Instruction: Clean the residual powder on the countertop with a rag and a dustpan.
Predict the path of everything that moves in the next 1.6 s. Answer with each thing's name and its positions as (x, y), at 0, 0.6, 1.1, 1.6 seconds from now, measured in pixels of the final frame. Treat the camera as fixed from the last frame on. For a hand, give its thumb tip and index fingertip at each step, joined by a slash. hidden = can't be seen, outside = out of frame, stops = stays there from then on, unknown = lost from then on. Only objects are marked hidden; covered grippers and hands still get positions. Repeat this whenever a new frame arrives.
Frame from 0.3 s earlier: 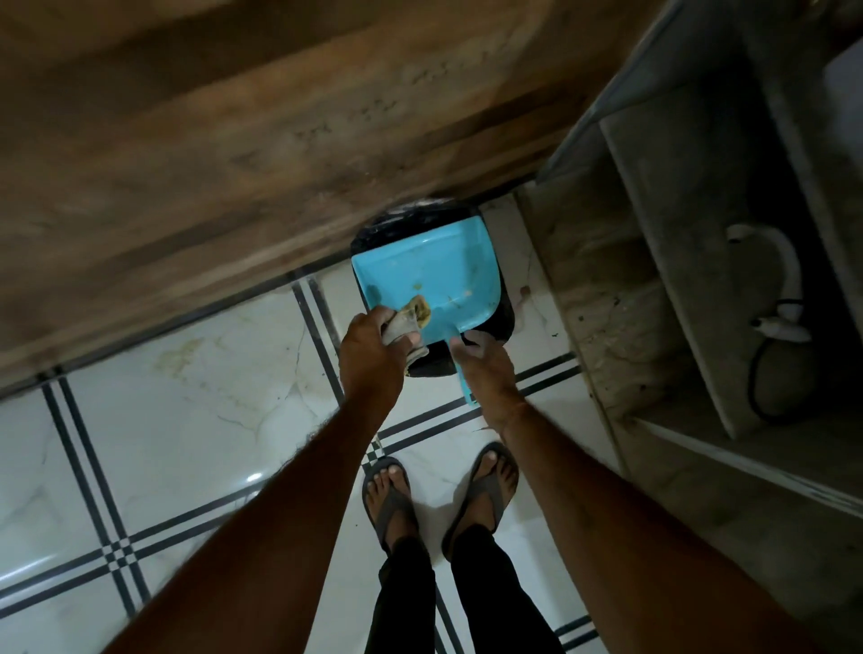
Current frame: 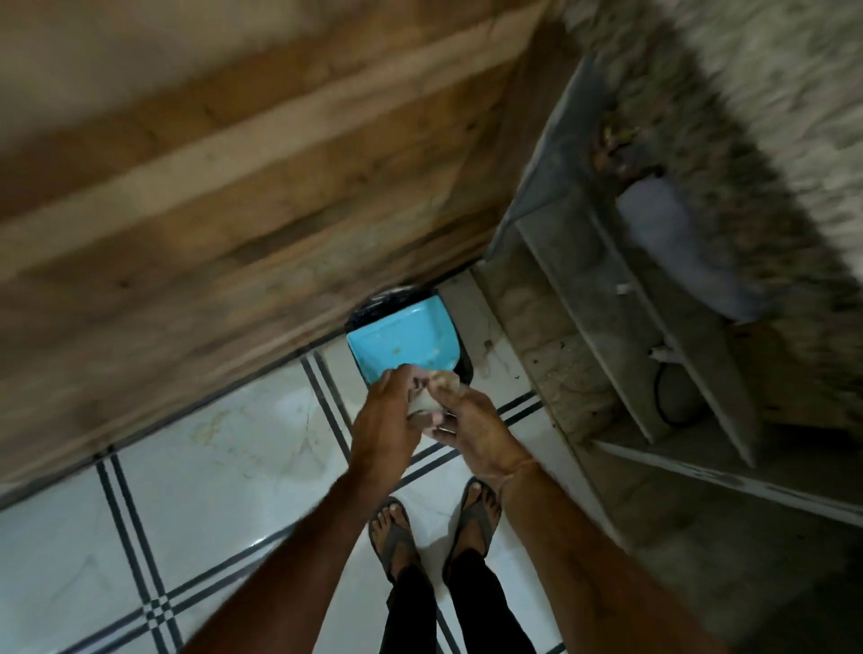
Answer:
stained grey-white rag: (425, 399) outside outside outside
left hand: (435, 411)/(430, 381) outside outside outside
right hand: (433, 384)/(420, 385) outside outside outside

